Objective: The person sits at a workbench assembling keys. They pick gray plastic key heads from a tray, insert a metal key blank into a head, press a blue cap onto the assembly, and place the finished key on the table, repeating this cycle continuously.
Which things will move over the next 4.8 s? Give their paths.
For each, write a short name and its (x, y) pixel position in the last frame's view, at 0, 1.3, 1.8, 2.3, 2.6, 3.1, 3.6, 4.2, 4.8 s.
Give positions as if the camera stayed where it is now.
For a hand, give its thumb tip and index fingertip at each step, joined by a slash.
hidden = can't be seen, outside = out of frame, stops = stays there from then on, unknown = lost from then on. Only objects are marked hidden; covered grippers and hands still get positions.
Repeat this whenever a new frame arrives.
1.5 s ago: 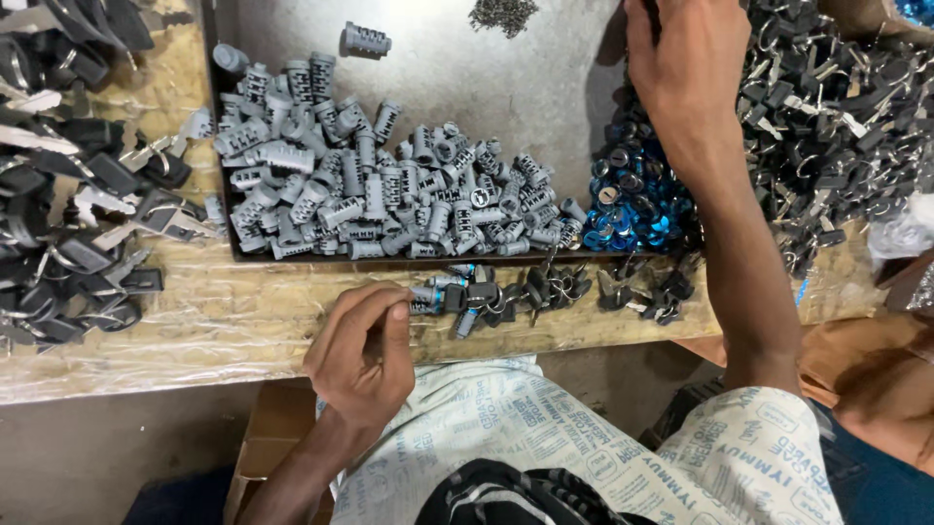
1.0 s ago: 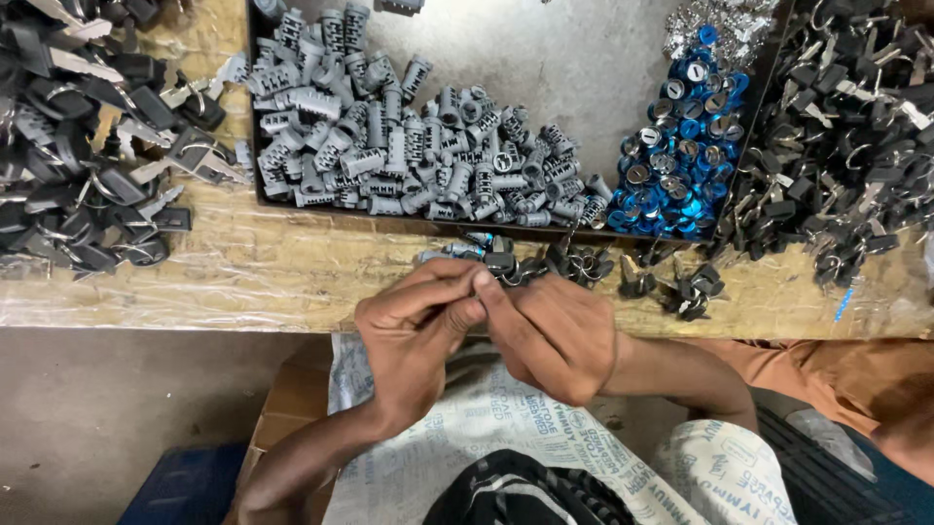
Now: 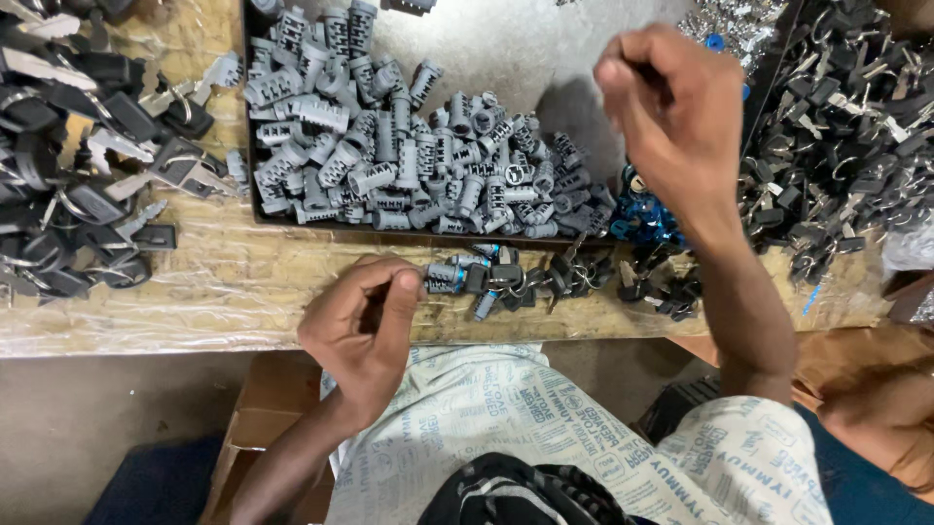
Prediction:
gray slotted lock cylinder: (413, 3) (413, 3) (413, 3) (413, 3) (413, 3) outside hidden hidden hidden
left hand: (411, 276)/(413, 271) (450, 279)/(451, 278) (432, 267)/(430, 265) (434, 262)/(432, 262) (435, 265)/(432, 262) (428, 261)/(429, 260) (475, 297)/(485, 294) (473, 298)/(484, 298) (464, 298)/(467, 295)
right hand: (598, 51)/(595, 67) (526, 116)/(529, 108) outside unknown

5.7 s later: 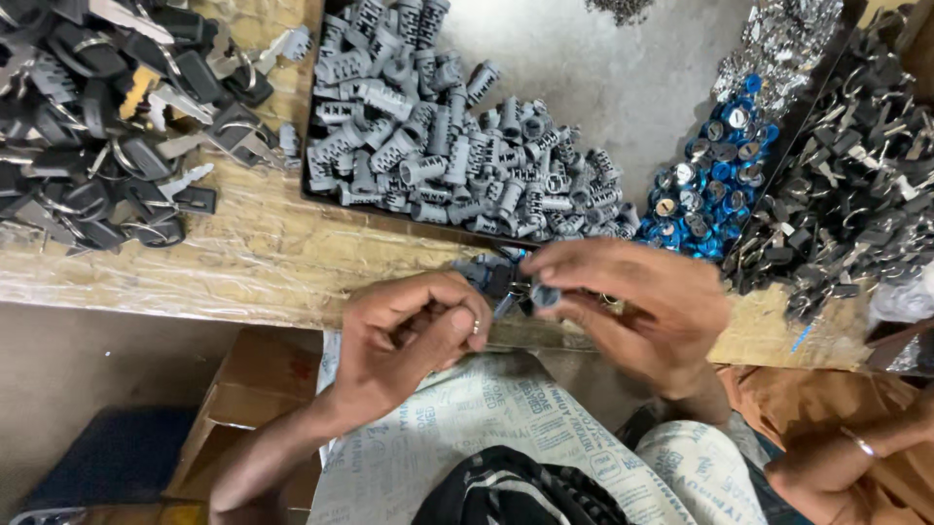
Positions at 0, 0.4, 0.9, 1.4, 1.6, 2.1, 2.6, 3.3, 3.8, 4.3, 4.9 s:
gray slotted lock cylinder: (544, 296) (550, 329) (538, 329) (535, 333) (526, 331) (529, 345) (394, 284) (407, 295) (537, 343) (503, 401) (439, 300)
blue metal cap: hidden hidden hidden hidden hidden hidden hidden (626, 152) (539, 328) (490, 313) (434, 296)
left hand: (462, 307)/(477, 319) (505, 316)/(508, 335) (499, 314)/(491, 324) (500, 325)/(495, 324) (491, 324)/(485, 325) (498, 355)/(506, 338) (374, 283)/(370, 273) (377, 293)/(378, 279) (496, 329)/(506, 322) (502, 383)/(509, 361) (436, 301)/(433, 281)
right hand: (546, 286)/(554, 257) (529, 323)/(538, 298) (514, 322)/(519, 296) (504, 340)/(523, 309) (495, 339)/(518, 312) (493, 347)/(520, 335) (663, 202)/(675, 188) (661, 179)/(673, 152) (562, 318)/(572, 307) (488, 395)/(515, 370) (494, 299)/(530, 262)

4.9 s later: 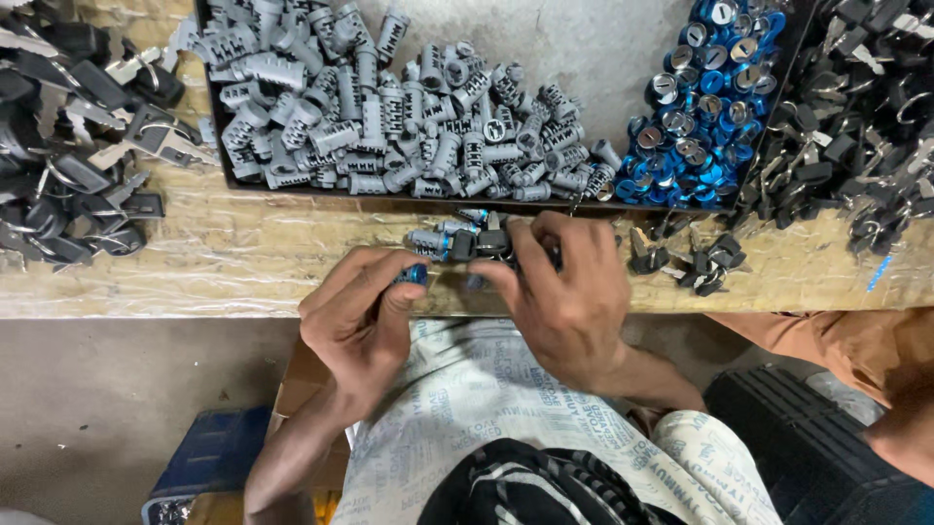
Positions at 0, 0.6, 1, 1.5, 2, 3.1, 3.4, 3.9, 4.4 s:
gray slotted lock cylinder: (404, 274) (441, 257) (426, 249) (417, 252) (410, 237) (379, 234) hidden hidden hidden
blue metal cap: (419, 273) (457, 257) (440, 248) (433, 252) (423, 236) hidden hidden hidden hidden
key bunch with blue-capped cylinders: (476, 242) (484, 255) (493, 254) (481, 250) (470, 253) (458, 244) (462, 246) (474, 242) (487, 246)
bunch of black-headed keys: (580, 237) (580, 237) (580, 237) (580, 237) hidden (542, 236) (540, 236) (572, 272) (603, 246)
left hand: (420, 278)/(417, 257) (457, 258)/(456, 238) (448, 251)/(440, 233) (439, 251)/(435, 233) (431, 241)/(432, 218) (400, 250)/(413, 223) (471, 269)/(447, 230) (454, 269)/(468, 243) (461, 264)/(463, 239)
right hand: (485, 268)/(512, 222) (502, 283)/(498, 253) (503, 263)/(520, 240) (502, 270)/(511, 249) (488, 250)/(490, 231) (549, 258)/(564, 220) (537, 261)/(557, 213) (589, 270)/(595, 249) (590, 241)/(604, 207)

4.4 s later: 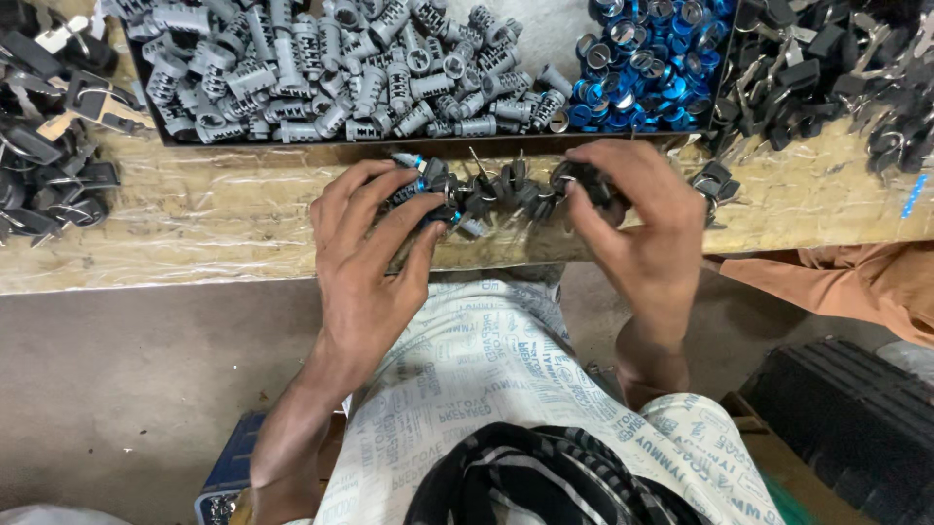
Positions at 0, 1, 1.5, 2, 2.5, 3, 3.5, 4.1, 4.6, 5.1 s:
key bunch with blue-capped cylinders: (441, 195) (452, 203) (468, 211) (467, 196) (453, 205) stops
bunch of black-headed keys: (569, 187) (540, 212) (524, 226) (540, 201) stops
left hand: (437, 229)/(432, 200) (442, 220)/(433, 187) (499, 259)/(470, 235) (441, 210)/(432, 204) (350, 230)/(343, 211) (367, 230)/(360, 215) (464, 273)/(476, 261) (434, 220)/(431, 204) (435, 216)/(435, 212) (410, 209)/(417, 212)
right hand: (569, 192)/(578, 152) (516, 232)/(499, 184) (534, 198)/(506, 188) (587, 143)/(579, 125) outside outside (492, 256)/(478, 252) outside outside outside

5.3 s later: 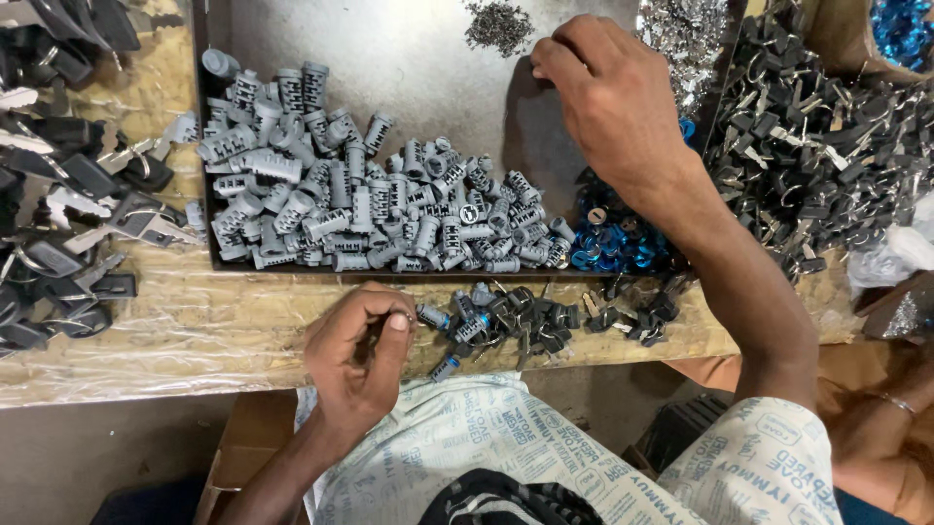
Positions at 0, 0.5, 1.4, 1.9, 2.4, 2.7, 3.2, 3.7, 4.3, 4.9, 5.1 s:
left hand: (401, 309)/(405, 316) (448, 324)/(451, 320) (459, 327)/(458, 330) (392, 304)/(396, 308) (401, 311)/(403, 311) (397, 306)/(402, 304) (400, 310)/(400, 315) (432, 316)/(426, 317) (424, 308)/(434, 314) (461, 325)/(473, 316) (452, 323)/(467, 315)
right hand: (561, 75)/(548, 63) (522, 327)/(514, 321) (564, 406)/(547, 363) outside outside (544, 494)/(534, 404) (504, 158)/(482, 104) (482, 16)/(494, 9) (482, 300)/(488, 288) (485, 325)/(502, 327) (475, 325)/(493, 328)

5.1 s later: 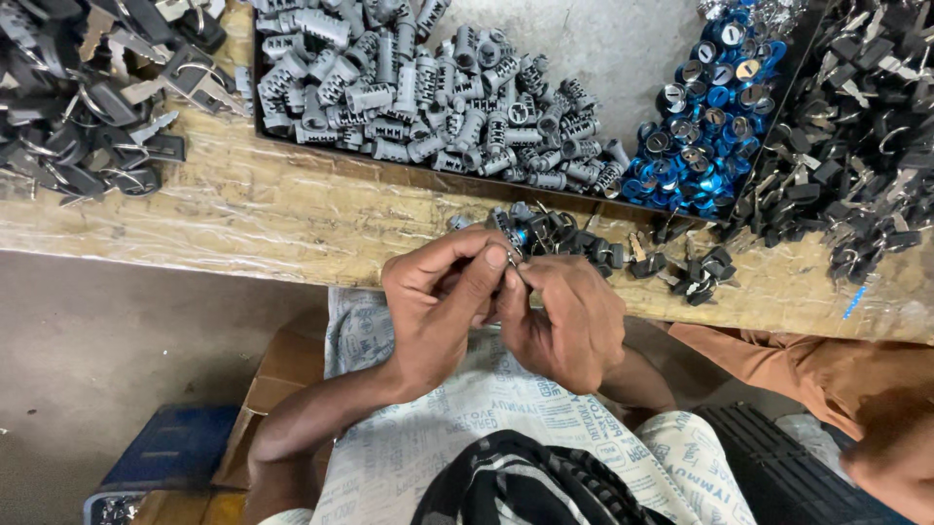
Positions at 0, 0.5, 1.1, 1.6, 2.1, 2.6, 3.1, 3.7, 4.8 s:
gray slotted lock cylinder: hidden hidden (510, 140) (582, 42) (534, 262) (525, 259) (524, 258) (451, 245) (461, 256)
left hand: (491, 257)/(507, 252) (496, 238)/(506, 227) (477, 227)/(482, 226) (451, 223)/(468, 227) (500, 251)/(511, 268) (506, 247)/(512, 256) (513, 253)/(504, 251) (444, 243)/(444, 226) (461, 255)/(456, 241)
right hand: (514, 255)/(534, 258) (515, 240)/(517, 224) (517, 157)/(496, 137) (571, 60)/(564, 38) (539, 265)/(550, 239) (537, 252)/(522, 241) (532, 257)/(520, 238) (680, 131)/(687, 124) (646, 104)/(653, 74)

